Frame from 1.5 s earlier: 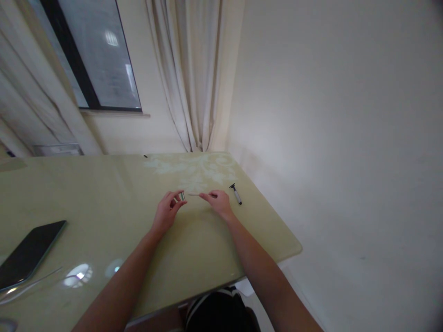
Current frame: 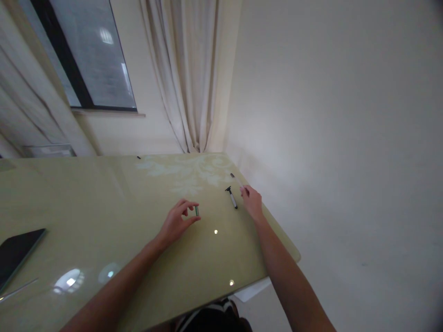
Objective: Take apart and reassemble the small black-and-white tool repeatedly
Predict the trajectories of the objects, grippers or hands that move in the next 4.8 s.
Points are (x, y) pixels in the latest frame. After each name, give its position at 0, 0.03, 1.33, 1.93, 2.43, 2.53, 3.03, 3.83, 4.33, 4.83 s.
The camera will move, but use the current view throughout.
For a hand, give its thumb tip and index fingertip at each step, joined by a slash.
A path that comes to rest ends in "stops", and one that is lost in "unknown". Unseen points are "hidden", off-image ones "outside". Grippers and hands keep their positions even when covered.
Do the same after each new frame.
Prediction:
black and silver razor handle: (233, 199) (233, 199) (233, 199) (233, 199) (231, 194) (231, 194) (200, 197) (180, 206) stops
razor blade cartridge: (197, 211) (201, 210) (216, 195) (216, 197) (209, 196) (196, 197) (159, 205) (157, 205) stops
razor blade cartridge: (228, 188) (228, 188) (228, 188) (228, 188) (228, 187) (229, 187) (196, 189) (176, 194) stops
small white cleaning brush: (239, 184) (240, 184) (245, 192) (243, 192) (243, 192) (243, 192) (243, 192) (242, 192) (192, 198) (191, 206)
left hand: (200, 214)/(199, 205) (202, 214)/(202, 205) (217, 198)/(215, 192) (217, 201)/(214, 191) (209, 199)/(207, 194) (196, 200)/(194, 195) (160, 209)/(159, 204) (164, 205)/(163, 203) (183, 215)/(175, 222) (183, 214)/(174, 222)
right hand: (241, 187)/(238, 188) (242, 188)/(240, 190) (245, 197)/(244, 196) (237, 191)/(236, 193) (228, 197)/(226, 198) (229, 197)/(228, 196) (203, 201)/(200, 197) (246, 194)/(246, 190) (196, 202)/(193, 199) (193, 199)/(194, 202)

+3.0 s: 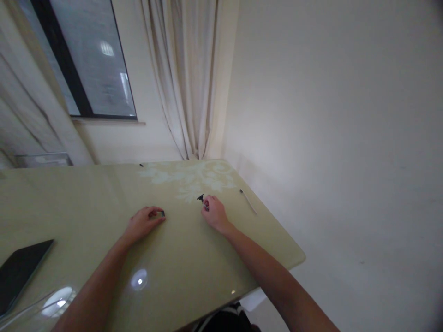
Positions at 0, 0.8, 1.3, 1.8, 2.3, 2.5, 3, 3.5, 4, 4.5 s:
black and silver razor handle: (204, 204) (184, 214) (183, 214) (182, 215) (181, 212) (182, 208) (191, 208) (187, 217) (187, 215) (226, 193)
razor blade cartridge: (200, 196) (180, 202) (180, 202) (179, 203) (179, 200) (184, 196) (184, 206) (182, 217) (174, 212) (219, 205)
small white cleaning brush: (248, 201) (245, 198) (199, 205) (199, 213) (198, 211) (197, 205) stops
left hand: (164, 217)/(162, 213) (169, 213)/(167, 212) (187, 222)/(180, 230) (188, 222)/(179, 230) (183, 220)/(177, 230) (181, 217)/(178, 227) (180, 216)/(177, 207) (183, 222)/(182, 211) (176, 216)/(172, 205) (219, 211)/(218, 204)
right hand: (206, 208)/(204, 204) (248, 200)/(247, 196) (199, 209)/(196, 207) (197, 207)/(197, 209) (197, 206)/(197, 210) (195, 202)/(194, 212) (193, 205)/(186, 219) (187, 216)/(188, 228) (186, 213)/(189, 225) (230, 183)/(219, 193)

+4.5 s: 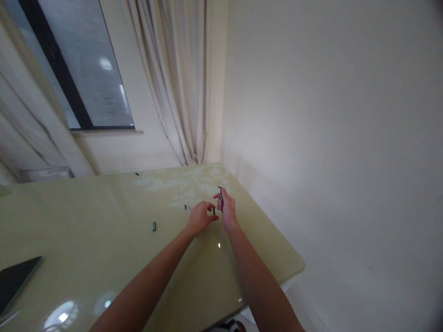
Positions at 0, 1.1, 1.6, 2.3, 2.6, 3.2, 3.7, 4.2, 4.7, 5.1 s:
black and silver razor handle: (221, 198) (194, 217) (194, 217) (191, 218) (190, 220) (191, 219) (188, 220) stops
razor blade cartridge: (154, 226) (156, 226) (158, 229) (173, 230) (176, 229) (180, 227) (170, 218) (169, 220) stops
left hand: (215, 217)/(215, 209) (154, 227)/(158, 223) (165, 231)/(165, 227) (179, 222)/(178, 222) (179, 221)/(179, 222) (185, 232)/(185, 219) (176, 224)/(177, 210) (176, 225)/(177, 210) (177, 227)/(177, 213) (178, 229)/(177, 215)
right hand: (223, 187)/(214, 198) (192, 206)/(187, 220) (191, 208)/(187, 221) (182, 220)/(187, 227) (179, 223)/(185, 228) (182, 222)/(185, 227) (180, 220)/(176, 224) (179, 222)/(176, 227) (179, 224)/(176, 224) (179, 225)/(176, 229)

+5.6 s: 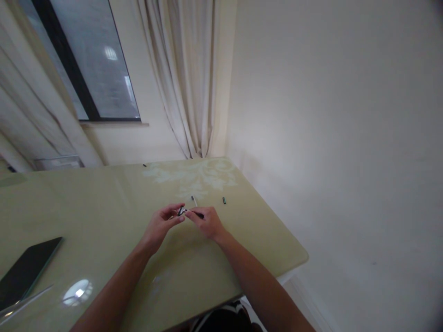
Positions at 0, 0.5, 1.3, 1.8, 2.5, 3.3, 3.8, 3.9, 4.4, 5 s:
black and silver razor handle: (195, 213) (194, 213) (193, 215) (194, 214) (193, 214) (205, 200) (238, 193) (239, 194) (235, 198) (235, 199)
razor blade cartridge: (180, 211) (180, 210) (180, 212) (180, 213) (181, 209) (197, 191) (232, 187) (233, 188) (232, 193) (231, 193)
small white cleaning brush: (196, 203) (196, 203) (196, 203) (196, 203) (196, 203) (196, 203) (189, 210) (188, 212) (194, 212) (233, 199)
left hand: (184, 217)/(183, 205) (183, 215)/(183, 204) (186, 219)/(184, 205) (185, 222)/(184, 208) (182, 217)/(183, 204) (184, 213)/(184, 204) (199, 228)/(205, 230) (198, 227)/(202, 230) (197, 227)/(202, 227) (227, 221)/(233, 218)
right hand: (186, 213)/(184, 217) (186, 212)/(184, 216) (187, 215)/(183, 216) (187, 217)/(184, 221) (185, 214)/(183, 219) (199, 198)/(199, 197) (234, 193)/(233, 195) (235, 194)/(234, 195) (234, 198)/(235, 199) (224, 190)/(223, 200)

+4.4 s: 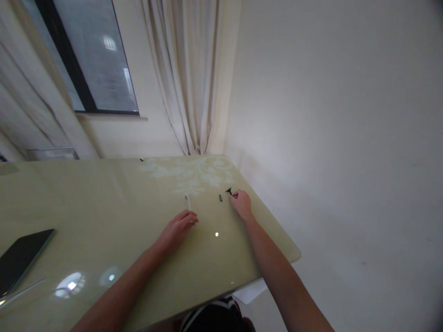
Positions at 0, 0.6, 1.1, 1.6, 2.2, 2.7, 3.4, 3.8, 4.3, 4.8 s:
razor blade cartridge: (221, 197) (221, 197) (217, 197) (189, 214) (189, 206) (193, 209) (180, 203) stops
small white cleaning brush: (190, 207) (229, 195) (239, 181) (198, 197) (198, 195) (199, 196) (189, 207) stops
left hand: (193, 222)/(198, 223) (223, 218)/(229, 215) (220, 203)/(217, 199) (195, 216)/(191, 211) (193, 212)/(186, 203) (194, 212)/(189, 203) (184, 205)/(183, 197) stops
right hand: (231, 195)/(232, 196) (221, 187)/(220, 197) (234, 184)/(230, 194) (195, 203)/(200, 211) (191, 205)/(194, 208) (189, 203)/(191, 207) (190, 205)/(189, 213) (192, 204)/(190, 212) stops

